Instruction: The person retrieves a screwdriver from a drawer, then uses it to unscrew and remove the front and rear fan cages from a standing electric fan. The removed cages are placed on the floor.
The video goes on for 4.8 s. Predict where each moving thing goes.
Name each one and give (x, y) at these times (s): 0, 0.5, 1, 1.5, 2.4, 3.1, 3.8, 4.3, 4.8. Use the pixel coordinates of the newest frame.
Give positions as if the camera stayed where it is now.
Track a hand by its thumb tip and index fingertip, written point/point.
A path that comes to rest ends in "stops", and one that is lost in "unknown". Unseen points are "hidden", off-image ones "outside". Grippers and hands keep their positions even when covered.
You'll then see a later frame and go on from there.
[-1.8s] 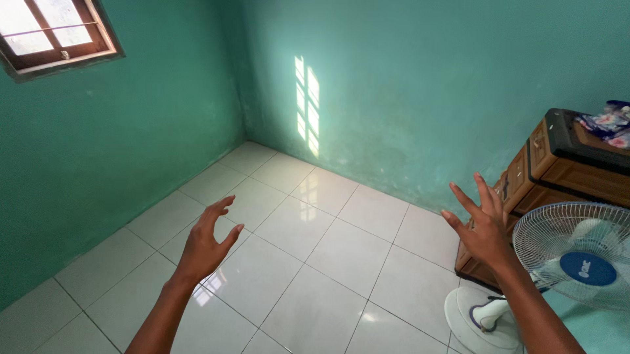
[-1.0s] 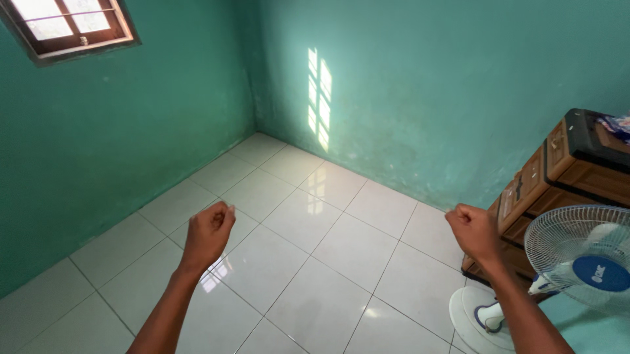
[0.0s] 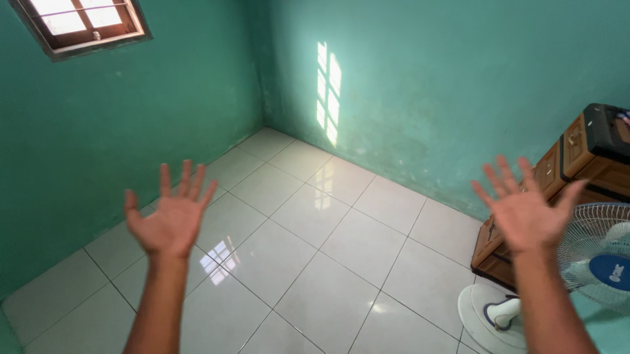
white and blue standing fan: (606, 270) (606, 270) (606, 270) (606, 270) (606, 270) (606, 270) outside outside outside
left hand: (126, 191)/(166, 162) (128, 188)/(171, 160) (240, 177)/(278, 157) (341, 185)/(375, 170) (550, 285)/(542, 265) (552, 224)/(535, 226) (534, 229)/(543, 240) (528, 228)/(539, 237) (523, 229)/(533, 237)
right hand: (588, 183)/(519, 157) outside/(621, 209) outside unknown

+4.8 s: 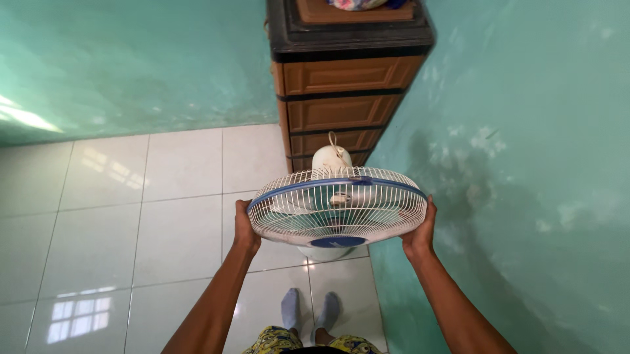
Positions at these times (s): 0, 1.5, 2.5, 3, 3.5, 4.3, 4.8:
white and blue standing fan: (337, 209) (95, 250) outside outside outside outside outside
left hand: (244, 201)/(262, 200) outside outside outside outside outside outside
right hand: (432, 198)/(406, 195) (163, 177)/(148, 186) outside outside outside outside outside

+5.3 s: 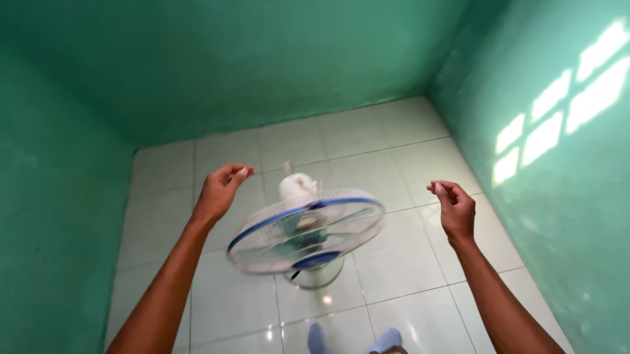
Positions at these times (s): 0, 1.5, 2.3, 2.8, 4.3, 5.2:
left hand: (243, 171)/(250, 171) outside unknown
right hand: (438, 185)/(434, 184) outside unknown

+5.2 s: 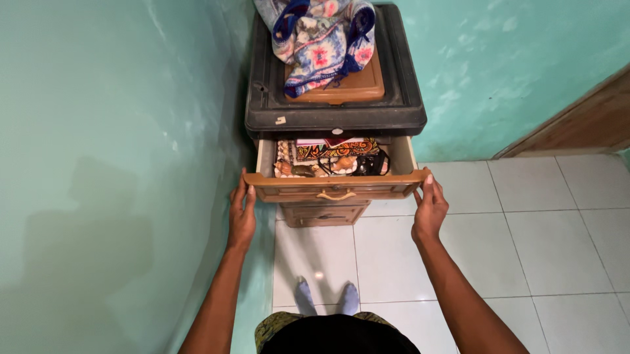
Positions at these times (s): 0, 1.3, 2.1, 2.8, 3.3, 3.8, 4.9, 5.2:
brown plastic drawer: (336, 172) (337, 182) (331, 186) stops
screwdriver with amber handle: hidden (325, 190) (325, 190) (325, 190) (319, 200) (322, 203) (372, 69) (364, 65)
left hand: (251, 187)/(243, 169) (257, 153)/(262, 160) (256, 168)/(255, 173) (263, 169)/(253, 174) (267, 168)/(254, 174) stops
right hand: (430, 178)/(423, 171) (408, 148)/(397, 157) (403, 162)/(403, 175) (363, 208)/(358, 205) (355, 215)/(352, 209) (352, 217)/(351, 209) (412, 120)/(405, 114) (386, 134)/(387, 123)

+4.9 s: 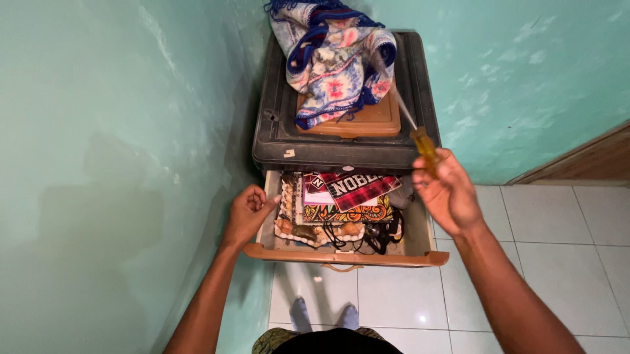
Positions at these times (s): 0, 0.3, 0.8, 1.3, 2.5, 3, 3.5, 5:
brown plastic drawer: (345, 222) (345, 222) (345, 222) (343, 222) (342, 191) (344, 190) (348, 186) hidden
screwdriver with amber handle: (411, 124) (404, 121) (409, 123) (505, 206) (493, 156) (479, 165) (505, 153) outside
left hand: (278, 198)/(265, 203) (278, 198)/(265, 204) (276, 205)/(264, 204) (230, 205)/(246, 210) (214, 151)/(231, 141) (222, 149)/(235, 140) (273, 107)/(280, 113) outside
right hand: (440, 165)/(433, 157) (410, 178)/(412, 165) (415, 178)/(413, 157) (464, 222)/(460, 222) (462, 160)/(455, 162) (462, 159)/(450, 160) (467, 187)/(460, 186) outside

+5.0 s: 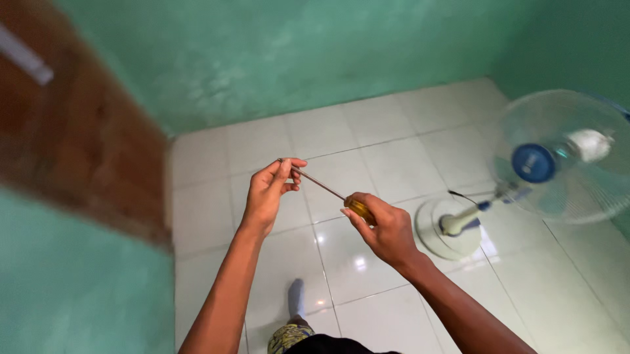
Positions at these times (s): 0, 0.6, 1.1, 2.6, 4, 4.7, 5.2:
screwdriver with amber handle: (335, 194) (373, 129) (519, 113) (585, 135) (592, 144) (597, 139) (594, 138)
left hand: (287, 161)/(304, 168) (369, 82)/(376, 99) (516, 67)/(522, 81) (556, 86)/(567, 77) (562, 85)/(571, 77) (562, 88)/(570, 80) (560, 88)/(567, 80)
right hand: (346, 213)/(352, 202) (383, 140)/(366, 151) (536, 121)/(508, 133) (618, 144)/(595, 154) (621, 152)/(590, 159) outside/(593, 151) (612, 149)/(610, 142)

